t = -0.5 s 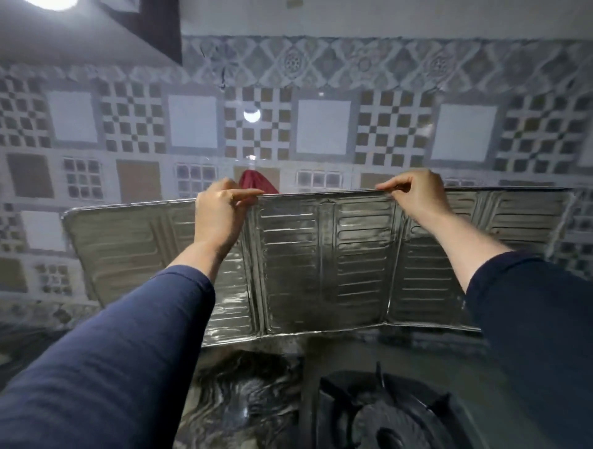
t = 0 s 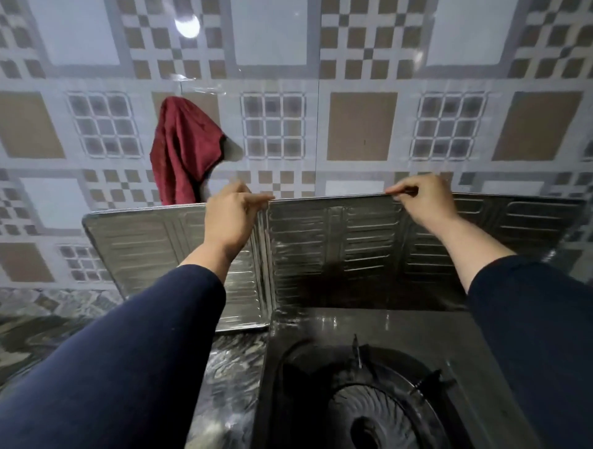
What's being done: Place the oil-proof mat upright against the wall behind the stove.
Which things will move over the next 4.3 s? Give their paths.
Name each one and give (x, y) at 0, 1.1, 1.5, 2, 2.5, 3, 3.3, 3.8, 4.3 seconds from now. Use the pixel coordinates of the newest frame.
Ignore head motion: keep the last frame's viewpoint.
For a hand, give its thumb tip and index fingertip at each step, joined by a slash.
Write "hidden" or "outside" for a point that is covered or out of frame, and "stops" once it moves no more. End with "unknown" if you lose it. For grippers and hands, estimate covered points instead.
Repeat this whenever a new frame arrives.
left hand: (266, 200)/(269, 195) (239, 213)/(258, 209) (265, 208)/(275, 205) (264, 215)/(272, 211) (261, 218)/(261, 212) (260, 217)/(264, 214) (259, 215)/(262, 214) (256, 210)/(259, 214) (261, 211)/(256, 208)
right hand: (396, 198)/(387, 189) (321, 215)/(304, 210) (328, 202)/(311, 200) (317, 200)/(301, 200) (307, 203)/(292, 204) (311, 206)/(298, 203) (311, 207)/(297, 201) (306, 208)/(296, 202) (303, 205)/(294, 198)

